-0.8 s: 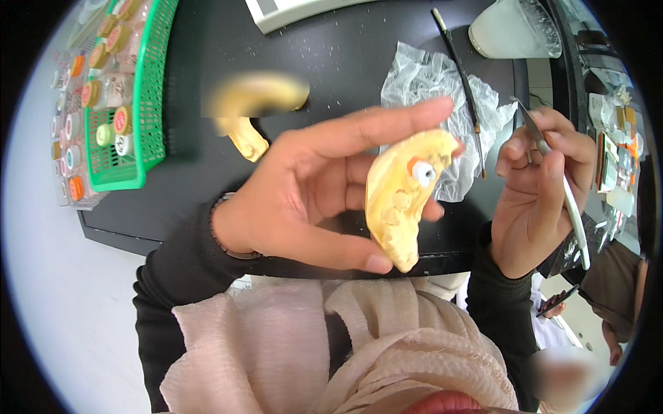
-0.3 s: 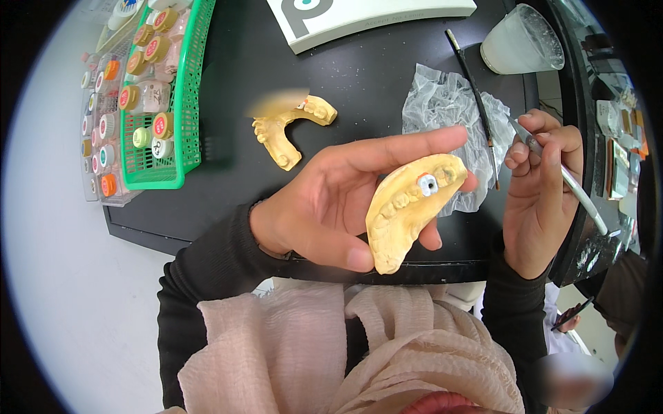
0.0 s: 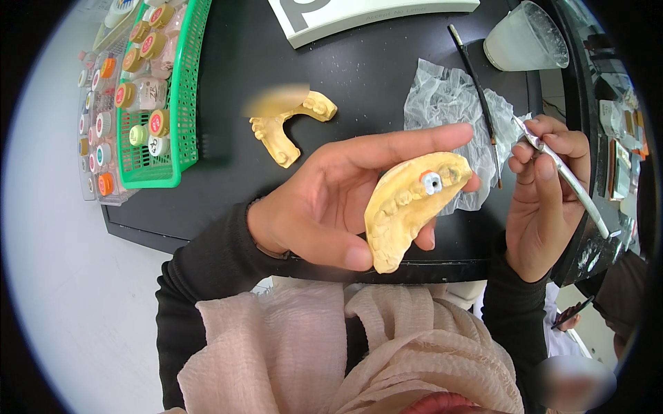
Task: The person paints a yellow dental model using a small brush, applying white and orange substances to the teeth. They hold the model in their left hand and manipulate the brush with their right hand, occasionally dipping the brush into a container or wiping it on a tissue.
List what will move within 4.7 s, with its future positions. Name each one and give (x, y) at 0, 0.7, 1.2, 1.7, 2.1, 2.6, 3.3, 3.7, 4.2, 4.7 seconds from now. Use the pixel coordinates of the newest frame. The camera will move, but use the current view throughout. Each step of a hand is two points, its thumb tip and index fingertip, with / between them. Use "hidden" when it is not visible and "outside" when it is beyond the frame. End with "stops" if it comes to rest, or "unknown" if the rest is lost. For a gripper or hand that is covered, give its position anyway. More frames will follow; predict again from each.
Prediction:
yellow dental model with one white crown: (410, 208) (418, 187) (415, 183) (414, 180) (413, 178) (411, 177) (415, 178) (415, 174) (409, 318) (406, 230)
silver metal scalpel: (567, 175) (541, 238) (515, 261) (502, 259) (501, 257) (505, 252) (504, 251) (537, 243) (461, 201) (450, 243)
left hand: (387, 264)/(438, 126) (410, 238)/(426, 119) (399, 235)/(423, 115) (392, 216)/(424, 122) (401, 215)/(421, 122) (403, 205)/(417, 123) (396, 211)/(431, 124) (421, 222)/(419, 114) (355, 349)/(477, 283) (375, 301)/(465, 138)
right hand: (549, 163)/(546, 136) (504, 246)/(522, 198) (473, 220)/(486, 210) (477, 214)/(472, 204) (471, 212)/(465, 201) (471, 214)/(475, 201) (468, 211)/(474, 199) (502, 194)/(504, 180) (480, 138)/(469, 125) (485, 106)/(494, 94)

